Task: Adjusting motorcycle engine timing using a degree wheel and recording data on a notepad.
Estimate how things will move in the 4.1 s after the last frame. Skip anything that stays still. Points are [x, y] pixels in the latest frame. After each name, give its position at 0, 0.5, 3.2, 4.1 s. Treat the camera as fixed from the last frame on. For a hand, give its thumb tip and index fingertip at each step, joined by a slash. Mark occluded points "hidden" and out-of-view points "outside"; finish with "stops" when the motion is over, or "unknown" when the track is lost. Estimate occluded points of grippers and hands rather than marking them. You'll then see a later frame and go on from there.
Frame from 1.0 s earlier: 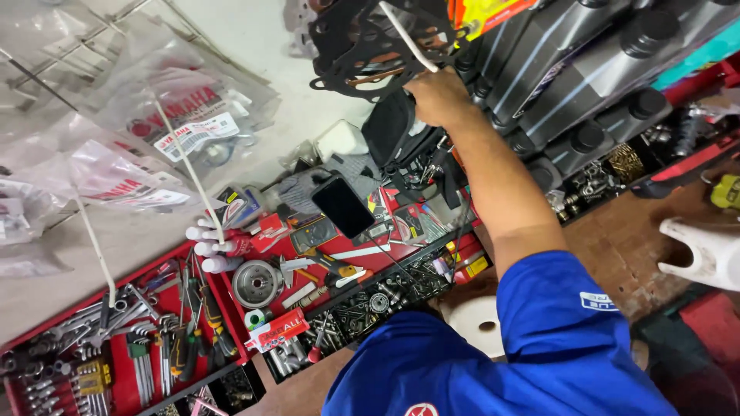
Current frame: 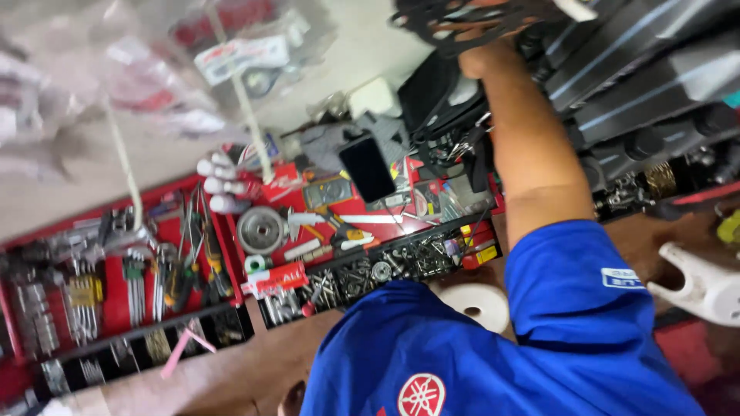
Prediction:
right hand: [476, 63]/[475, 35] [488, 60]/[484, 43] outside/[663, 402] [674, 412]/[648, 399]

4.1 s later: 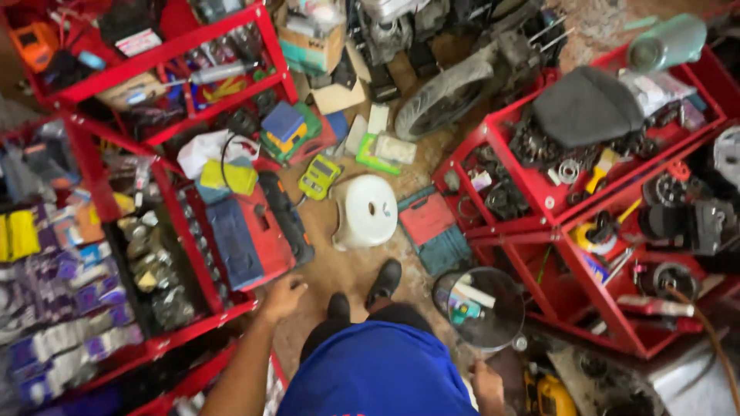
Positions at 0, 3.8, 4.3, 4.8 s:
left hand: [307, 283]/[305, 275] outside outside outside

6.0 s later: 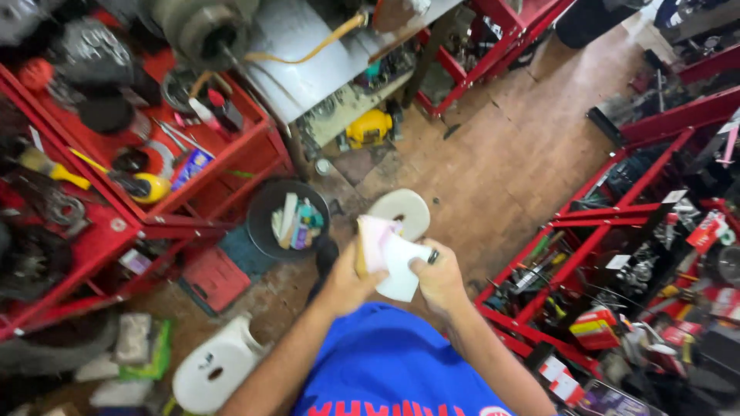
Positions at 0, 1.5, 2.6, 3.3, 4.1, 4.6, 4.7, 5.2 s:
notepad with yellow, pink and white pages: [387, 257] [500, 62] [393, 53] [314, 37] [332, 31] [332, 70] [341, 77] [351, 99]
black pen: [431, 257] hidden [446, 36] outside [407, 14] [401, 40] [394, 46] [387, 74]
left hand: [396, 275]/[381, 235] [493, 88]/[473, 68] [386, 64]/[370, 78] [233, 85]/[226, 85] [313, 37]/[299, 30] [309, 91]/[294, 87] [309, 99]/[315, 97] [331, 119]/[332, 111]
right hand: [407, 263]/[412, 260] [539, 71]/[527, 71] [424, 49]/[423, 42] [378, 16]/[371, 9] [386, 24]/[382, 25] [374, 56]/[374, 46] [370, 60]/[369, 52] [372, 87]/[367, 73]

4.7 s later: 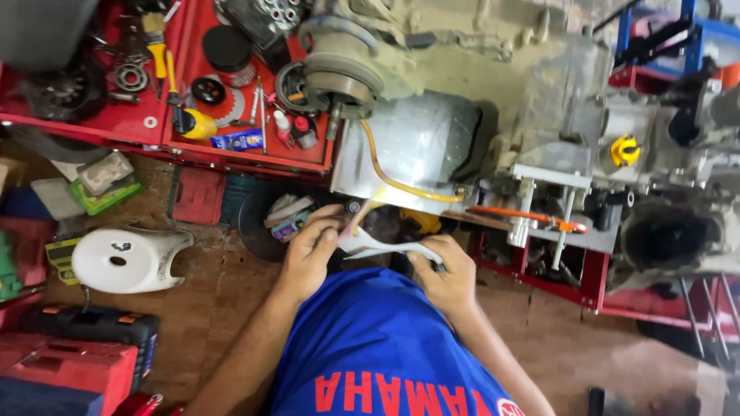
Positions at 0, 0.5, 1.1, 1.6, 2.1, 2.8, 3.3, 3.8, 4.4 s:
notepad with yellow, pink and white pages: [376, 239] [368, 258] [360, 217] [356, 202] [361, 206] [355, 205] [358, 203] [355, 203] [351, 206]
black pen: [438, 267] [416, 272] [400, 245] [389, 226] [397, 211] [378, 194] [361, 194] [378, 212] [363, 190]
left hand: [333, 229]/[343, 228] [335, 257]/[343, 251] [351, 216]/[347, 211] [344, 206]/[321, 173] [353, 211]/[347, 191] [348, 199]/[345, 187] [350, 204]/[345, 187] [350, 202]/[345, 185] [349, 198]/[342, 181]
right hand: [410, 253]/[416, 247] [396, 264]/[402, 253] [374, 249]/[376, 244] [397, 229]/[384, 226] [393, 215]/[392, 207] [348, 187]/[348, 182] [363, 199]/[354, 197] [349, 197]/[347, 193] [338, 186]/[338, 182]

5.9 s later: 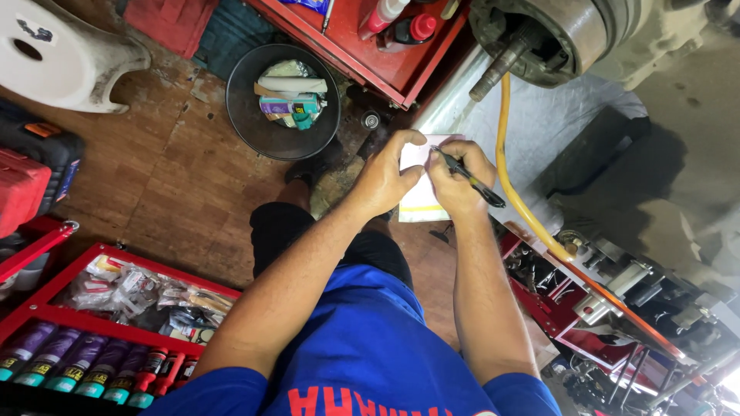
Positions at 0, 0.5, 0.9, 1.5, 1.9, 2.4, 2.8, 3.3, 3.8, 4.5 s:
black pen: [468, 177] [470, 190] [470, 187] [454, 185] [453, 186] [457, 193] [466, 191] [474, 187] stops
left hand: [421, 172]/[422, 139] [422, 172]/[422, 139] [423, 172]/[422, 138] [424, 170]/[425, 140] [420, 175]/[423, 139] [414, 183]/[426, 137] stops
right hand: [436, 150]/[443, 150] [438, 160]/[444, 159] [438, 158]/[445, 158] [420, 161]/[425, 158] [420, 159]/[425, 162] [420, 168]/[427, 170] [427, 167]/[431, 167] [440, 161]/[447, 160] stops

